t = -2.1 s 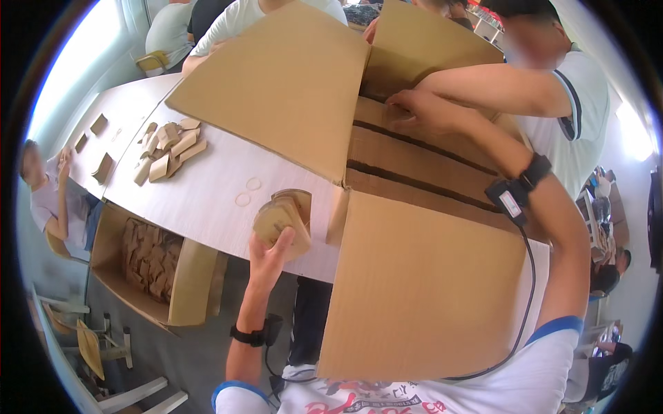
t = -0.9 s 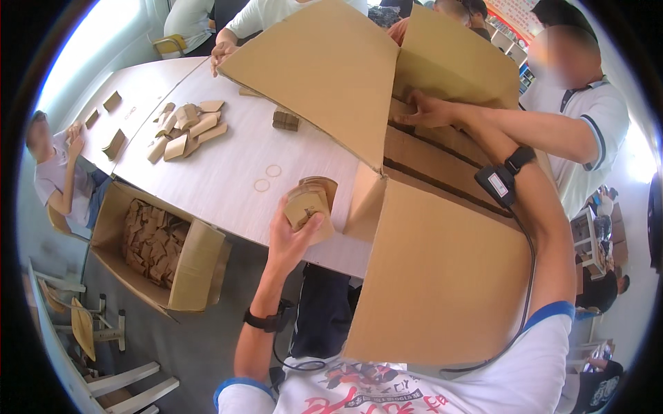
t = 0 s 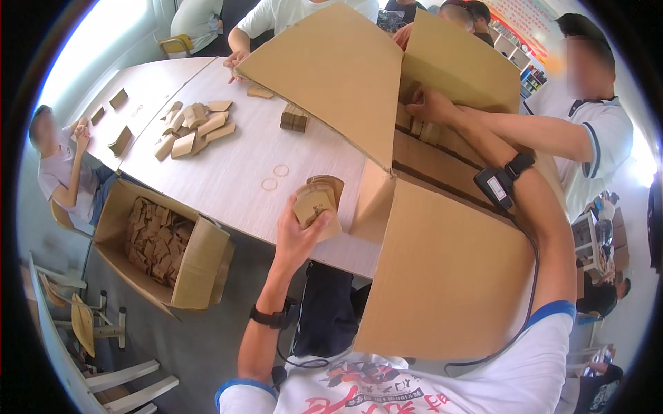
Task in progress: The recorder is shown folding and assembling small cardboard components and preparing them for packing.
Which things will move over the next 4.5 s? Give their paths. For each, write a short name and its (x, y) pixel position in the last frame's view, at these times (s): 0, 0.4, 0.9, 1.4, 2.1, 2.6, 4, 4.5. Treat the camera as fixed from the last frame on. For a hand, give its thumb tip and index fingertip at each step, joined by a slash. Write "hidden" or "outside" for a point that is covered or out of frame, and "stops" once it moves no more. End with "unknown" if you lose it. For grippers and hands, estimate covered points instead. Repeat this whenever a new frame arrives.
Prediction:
stack of flat cardboard blanks: (318, 205) (312, 206) (318, 201) (309, 186) (294, 163) (298, 155) (288, 169) (288, 169)
thick stack of flat cardboard blanks: hidden hidden hidden (422, 104) (466, 124) (566, 244) (367, 341) (365, 343)
left hand: (329, 213)/(311, 188) (324, 213)/(305, 189) (331, 210)/(311, 186) (319, 187)/(300, 169) (301, 159)/(285, 154) (307, 154)/(276, 142) (364, 351)/(357, 315) (369, 359)/(364, 323)
right hand: (405, 111)/(416, 105) (402, 116)/(413, 106) (413, 114)/(420, 107) (412, 102)/(421, 92) (475, 94)/(470, 94) (577, 216)/(568, 192) (379, 332)/(382, 320) (364, 353)/(368, 327)

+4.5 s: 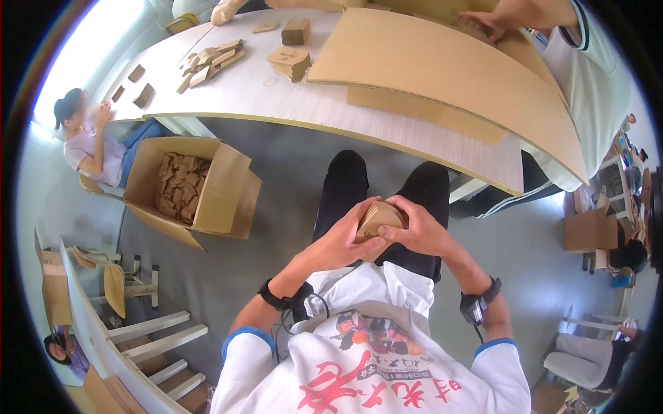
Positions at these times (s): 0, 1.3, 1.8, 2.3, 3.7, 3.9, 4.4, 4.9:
thick stack of flat cardboard blanks: (380, 223) (329, 171) (327, 146) (324, 134) (313, 90) (311, 90) (310, 89) (305, 91)
left hand: (385, 240)/(378, 200) (281, 166)/(293, 151) (251, 78)/(255, 75) (249, 72)/(253, 53) (317, 109)/(305, 84) (306, 105)/(294, 82) (297, 115)/(287, 100) (288, 121)/(277, 111)
right hand: (379, 233)/(384, 208) (337, 180)/(346, 149) (334, 157)/(346, 124) (329, 150)/(342, 114) (322, 113)/(315, 86) (310, 102)/(317, 77) (313, 94)/(319, 74) (311, 95)/(312, 69)

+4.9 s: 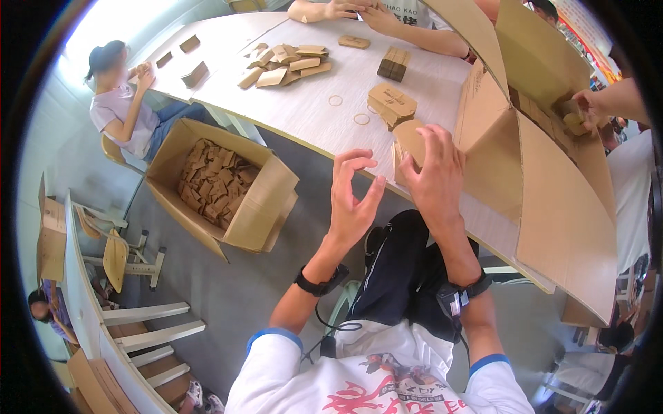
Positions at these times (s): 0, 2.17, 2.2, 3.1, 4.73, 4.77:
left hand: (383, 179)/(374, 164) (344, 192)/(341, 176) (340, 191)/(337, 174) (363, 203)/(357, 188) (350, 211)/(341, 191) (343, 212)/(337, 190)
right hand: (412, 155)/(424, 130) (390, 169)/(392, 144) (389, 168)/(390, 144) (392, 183)/(392, 160) (375, 200)/(374, 179) (373, 203)/(371, 182)

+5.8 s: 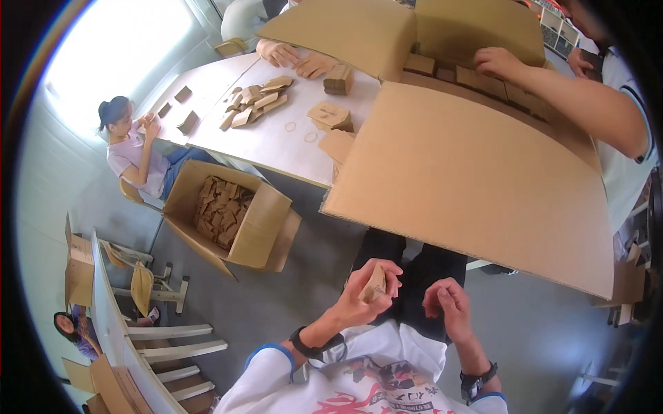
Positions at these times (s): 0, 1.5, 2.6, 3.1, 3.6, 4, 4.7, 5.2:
small folding cardboard piece: (374, 284) hidden (369, 285) (379, 282) (390, 282) (389, 291) hidden hidden
left hand: (392, 297)/(397, 271) (381, 262)/(386, 277) (344, 265)/(373, 266) (352, 265)/(393, 271) (370, 273)/(406, 275) (371, 276)/(404, 284) (336, 267)/(358, 259) (348, 261)/(368, 262)
right hand: (441, 288)/(430, 292) (391, 276)/(403, 272) (380, 290)/(390, 279) (376, 296)/(389, 277) (383, 296)/(393, 275) (380, 299)/(393, 283) (376, 293)/(379, 284) (374, 296)/(381, 293)

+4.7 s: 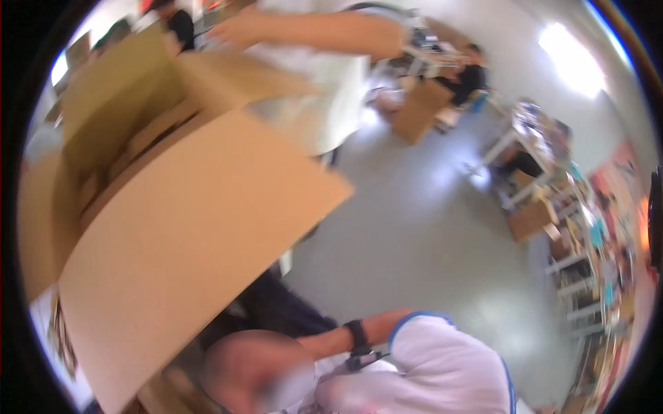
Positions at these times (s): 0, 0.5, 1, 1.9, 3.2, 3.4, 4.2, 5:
small folding cardboard piece: hidden hidden hidden (251, 367) (291, 381) (288, 380) (311, 388) (311, 389)
left hand: (214, 386)/(219, 362) (215, 373)/(228, 354) (241, 378)/(240, 358) (234, 371)/(248, 354) (281, 386)/(276, 380) (276, 386)/(272, 380) (297, 390)/(294, 385) (297, 386)/(295, 383)
right hand: (246, 378)/(239, 372) (244, 386)/(247, 375) (245, 385)/(245, 379) (262, 377)/(251, 369) (296, 366)/(289, 366) (293, 365)/(287, 365) (314, 374)/(308, 375) (309, 388)/(309, 375)

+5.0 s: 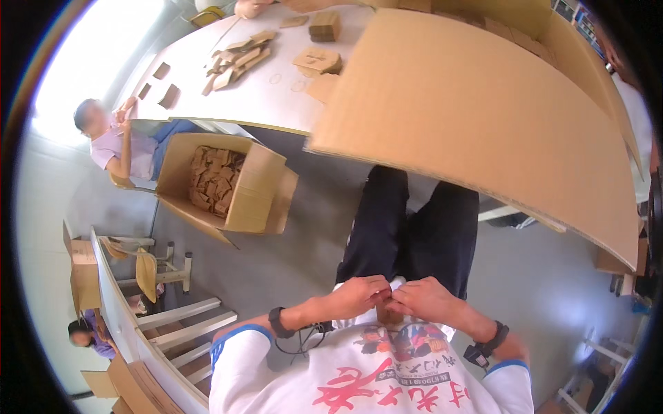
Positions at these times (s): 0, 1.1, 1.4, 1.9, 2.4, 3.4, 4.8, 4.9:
small flat cardboard piece: hidden hidden hidden (333, 93) (334, 91) (331, 92) (335, 252) (343, 255)
left hand: (386, 297)/(385, 293) (333, 272)/(334, 260) (349, 270)/(350, 255) (361, 266)/(363, 253) (362, 263)/(363, 250) (331, 181)/(324, 162) (361, 258)/(361, 242) (370, 261)/(365, 242)
right hand: (390, 308)/(400, 300) (219, 203)/(228, 197) (302, 120)/(306, 106) (341, 109)/(351, 91) (341, 107)/(349, 88) (336, 107)/(347, 82) (404, 228)/(400, 238) (416, 226)/(408, 235)

